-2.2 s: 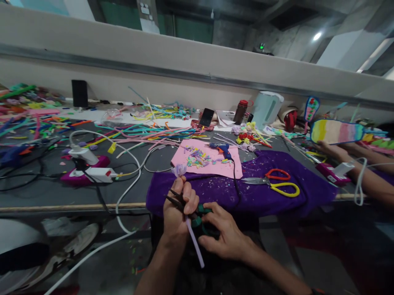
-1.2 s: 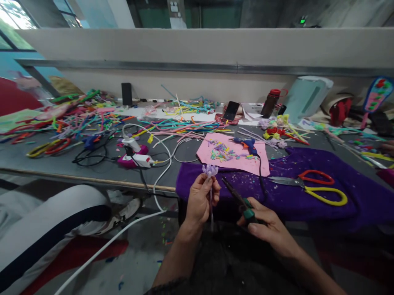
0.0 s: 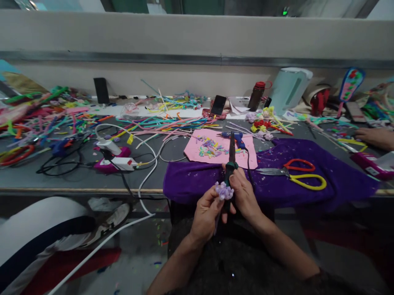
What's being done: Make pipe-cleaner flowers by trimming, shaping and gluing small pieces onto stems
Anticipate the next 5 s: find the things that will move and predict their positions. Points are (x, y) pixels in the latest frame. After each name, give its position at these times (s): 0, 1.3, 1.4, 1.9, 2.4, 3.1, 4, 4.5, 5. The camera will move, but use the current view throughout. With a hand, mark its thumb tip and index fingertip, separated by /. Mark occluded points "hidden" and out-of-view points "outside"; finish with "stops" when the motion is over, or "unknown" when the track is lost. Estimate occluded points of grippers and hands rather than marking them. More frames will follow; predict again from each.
lavender pipe-cleaner flower: (224, 192) (196, 189) (196, 187) (199, 187) (199, 185) (200, 182) (195, 181) stops
green-handled long-nose pliers: (231, 166) (245, 206) (246, 206) (242, 200) (243, 199) (242, 201) (243, 200) (247, 201) (244, 204)
left hand: (225, 199)/(227, 200) (196, 195)/(198, 194) (196, 194)/(199, 194) (200, 192)/(201, 192) (202, 190)/(201, 189) (203, 188)/(200, 187) (199, 187)/(197, 185) (200, 188)/(198, 187) (202, 188)/(200, 187)
right hand: (231, 176)/(222, 175) (253, 232)/(247, 225) (255, 232)/(249, 224) (251, 221)/(247, 217) (253, 226)/(249, 215) (253, 226)/(254, 218) (252, 225)/(255, 217) (260, 227)/(260, 222) (258, 230)/(258, 223)

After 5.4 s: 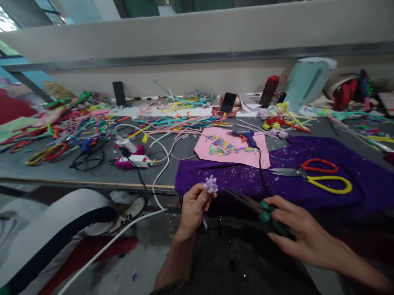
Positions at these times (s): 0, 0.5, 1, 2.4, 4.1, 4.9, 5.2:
lavender pipe-cleaner flower: (211, 185) (217, 186) (219, 188) (222, 190) (221, 189) (214, 188) (216, 187)
green-handled long-nose pliers: (262, 211) (264, 210) (263, 211) (266, 216) (270, 218) (266, 213) (265, 211)
left hand: (209, 189)/(211, 192) (214, 192)/(216, 196) (216, 193)/(218, 195) (217, 195)/(219, 197) (216, 195)/(219, 193) (212, 191)/(216, 194) (213, 192)/(216, 197)
right hand: (275, 236)/(275, 232) (276, 234)/(277, 232) (274, 234)/(277, 231) (278, 239)/(276, 239) (285, 234)/(273, 238) unknown

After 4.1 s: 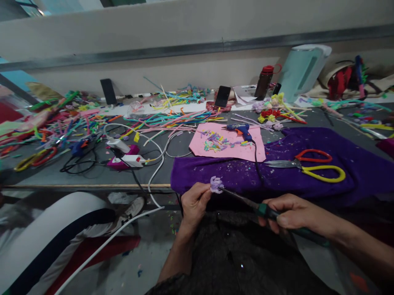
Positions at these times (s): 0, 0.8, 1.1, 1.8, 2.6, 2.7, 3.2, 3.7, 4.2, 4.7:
left hand: (211, 191)/(214, 189) (207, 187)/(211, 190) (208, 188)/(211, 194) (211, 192)/(214, 195) (213, 191)/(215, 195) (213, 191)/(215, 195) (213, 191)/(215, 194) (210, 191)/(214, 198) (213, 193)/(217, 200) (213, 193)/(217, 202)

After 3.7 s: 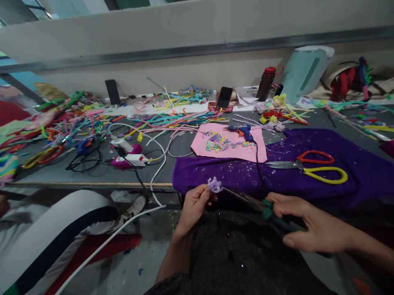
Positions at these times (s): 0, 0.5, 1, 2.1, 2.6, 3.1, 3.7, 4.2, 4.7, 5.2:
green-handled long-nose pliers: (265, 209) (263, 210) (264, 215) (263, 212) (259, 212) (257, 212) stops
left hand: (211, 190)/(215, 197) (214, 193)/(218, 200) (214, 193)/(218, 201) (209, 187)/(211, 193) (211, 189)/(213, 193) (214, 191)/(213, 194) (213, 188)/(211, 189) (213, 191)/(212, 190) (213, 191)/(210, 191) (213, 190)/(211, 192)
right hand: (284, 241)/(289, 231) (281, 241)/(288, 232) (283, 239)/(282, 239) (282, 243)/(286, 237) (275, 242)/(281, 235) (276, 243)/(281, 235) (275, 243)/(279, 235) (271, 240)/(273, 236) (271, 241)/(276, 237) (272, 240)/(273, 238)

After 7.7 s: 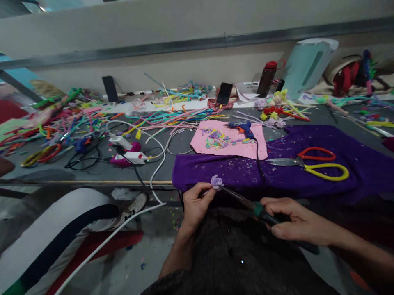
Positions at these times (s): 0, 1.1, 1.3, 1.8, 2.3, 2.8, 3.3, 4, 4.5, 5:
lavender pipe-cleaner flower: (217, 183) (218, 183) (219, 183) (205, 179) (207, 179) (212, 180) (213, 181) (213, 181) (202, 176) (207, 178)
green-handled long-nose pliers: (258, 210) (260, 208) (259, 206) (259, 212) (250, 210) (248, 209) (248, 209) (252, 209) (254, 212) (250, 209)
left hand: (215, 190)/(214, 189) (214, 188)/(214, 190) (215, 188)/(215, 191) (201, 183)/(202, 187) (205, 184)/(204, 190) (209, 185)/(209, 191) (210, 185)/(210, 191) (211, 185)/(210, 190) (202, 182)/(201, 187) (202, 181)/(205, 189)
right hand: (273, 233)/(276, 233) (276, 222)/(264, 226) (277, 221)/(268, 225) (280, 242)/(281, 237) (265, 243)/(272, 234) (261, 238)/(270, 231) (260, 234)/(269, 232) (266, 221)/(255, 227) (271, 247)/(279, 238) (265, 238)/(272, 233)

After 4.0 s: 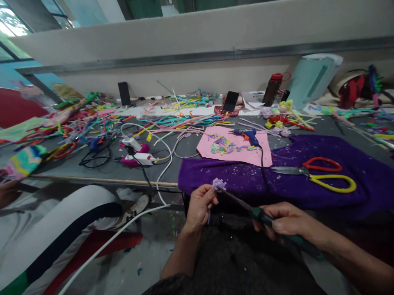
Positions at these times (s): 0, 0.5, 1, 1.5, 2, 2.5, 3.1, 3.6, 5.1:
lavender pipe-cleaner flower: (219, 185) (208, 180) (212, 181) (216, 182) (217, 182) (220, 186) (215, 182) (214, 183) (221, 190)
left hand: (216, 188)/(215, 194) (207, 185)/(207, 190) (208, 184)/(210, 192) (212, 187)/(214, 193) (214, 188)/(214, 192) (216, 190)/(216, 195) (213, 186)/(212, 192) (211, 186)/(213, 193) (216, 192)/(217, 197)
right hand: (271, 227)/(260, 233) (275, 253)/(284, 245) (269, 244)/(276, 239) (266, 243)/(273, 236) (264, 237)/(271, 238) (269, 234)/(277, 237) (270, 238)/(279, 234) (270, 242)/(279, 237) (279, 219)/(277, 233)

